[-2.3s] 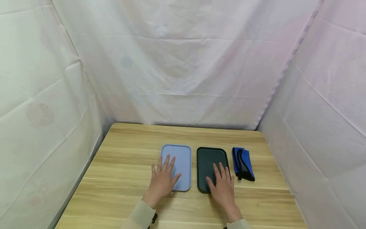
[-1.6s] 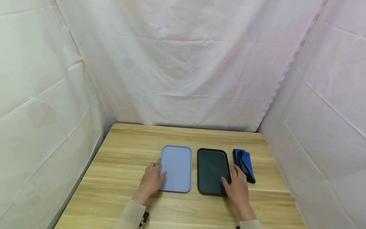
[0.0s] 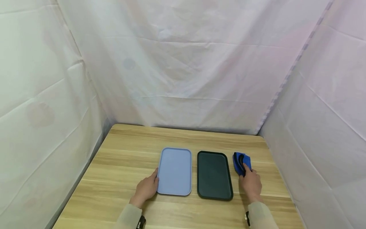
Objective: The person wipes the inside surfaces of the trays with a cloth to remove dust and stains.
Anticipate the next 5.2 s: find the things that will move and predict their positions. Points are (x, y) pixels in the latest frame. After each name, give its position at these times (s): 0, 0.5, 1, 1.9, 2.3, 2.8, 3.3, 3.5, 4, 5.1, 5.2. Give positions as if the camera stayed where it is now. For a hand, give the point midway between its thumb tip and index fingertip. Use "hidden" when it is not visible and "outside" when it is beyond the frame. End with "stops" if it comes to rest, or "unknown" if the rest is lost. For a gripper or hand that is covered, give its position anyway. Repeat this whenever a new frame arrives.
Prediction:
blue cloth with black trim: (242, 166) (243, 165) (244, 162) (227, 160) (218, 158) (209, 160) (200, 161) (197, 160) (190, 159) (183, 159) (183, 159)
right hand: (244, 171) (248, 170) (249, 167) (230, 164) (221, 163) (212, 164) (204, 164) (200, 164) (193, 162) (181, 165) (181, 164)

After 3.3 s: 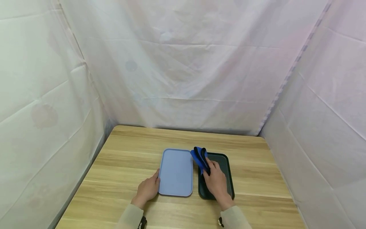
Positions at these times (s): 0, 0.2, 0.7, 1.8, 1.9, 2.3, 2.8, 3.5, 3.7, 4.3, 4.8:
blue cloth with black trim: (201, 161) (198, 160) (191, 159) (184, 160) (184, 160) (183, 160) (180, 160) (174, 159) (173, 160) (170, 160) (169, 161)
right hand: (205, 164) (201, 164) (194, 163) (182, 165) (182, 165) (179, 163) (176, 163) (170, 164) (169, 165) (166, 165) (164, 167)

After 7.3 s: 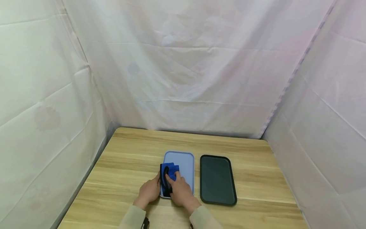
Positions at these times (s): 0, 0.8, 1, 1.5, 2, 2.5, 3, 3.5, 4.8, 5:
blue cloth with black trim: (169, 177) (173, 178) (173, 178) (178, 178) (182, 177) (183, 175) (184, 171) (184, 168) (181, 163) (178, 163)
right hand: (167, 186) (174, 186) (176, 186) (179, 186) (182, 185) (182, 183) (182, 178) (182, 174) (179, 168) (176, 168)

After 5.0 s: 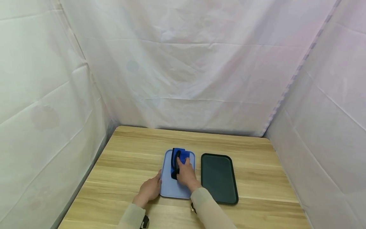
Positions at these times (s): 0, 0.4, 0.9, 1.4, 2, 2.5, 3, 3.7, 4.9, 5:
blue cloth with black trim: (179, 162) (176, 161) (173, 161) (172, 162) (171, 164) (171, 168) (170, 172) (170, 174) (175, 176) (176, 176)
right hand: (177, 167) (174, 166) (171, 166) (169, 167) (169, 171) (168, 175) (167, 179) (167, 182) (176, 184) (177, 184)

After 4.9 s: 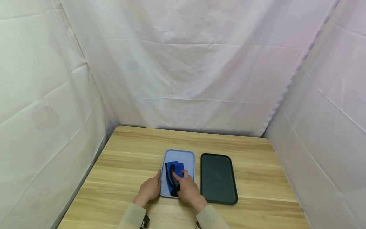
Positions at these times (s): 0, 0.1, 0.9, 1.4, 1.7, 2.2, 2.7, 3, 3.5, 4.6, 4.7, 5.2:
blue cloth with black trim: (174, 176) (176, 176) (181, 176) (183, 175) (184, 174) (184, 169) (184, 166) (184, 164) (184, 163) (182, 163) (180, 162) (176, 162)
right hand: (175, 184) (177, 184) (182, 184) (183, 183) (183, 180) (183, 176) (183, 172) (184, 169) (184, 167) (180, 167) (179, 167) (175, 167)

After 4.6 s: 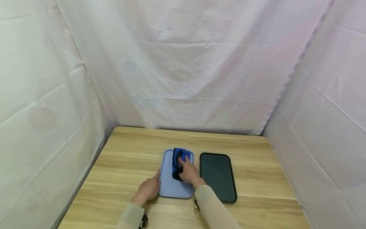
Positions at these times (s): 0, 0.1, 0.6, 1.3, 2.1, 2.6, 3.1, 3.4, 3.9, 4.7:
blue cloth with black trim: (181, 162) (179, 162) (175, 161) (171, 162) (170, 166) (169, 170) (169, 173) (169, 175) (171, 176) (177, 177)
right hand: (179, 167) (178, 167) (174, 167) (168, 168) (167, 173) (166, 178) (166, 181) (167, 182) (171, 183) (180, 183)

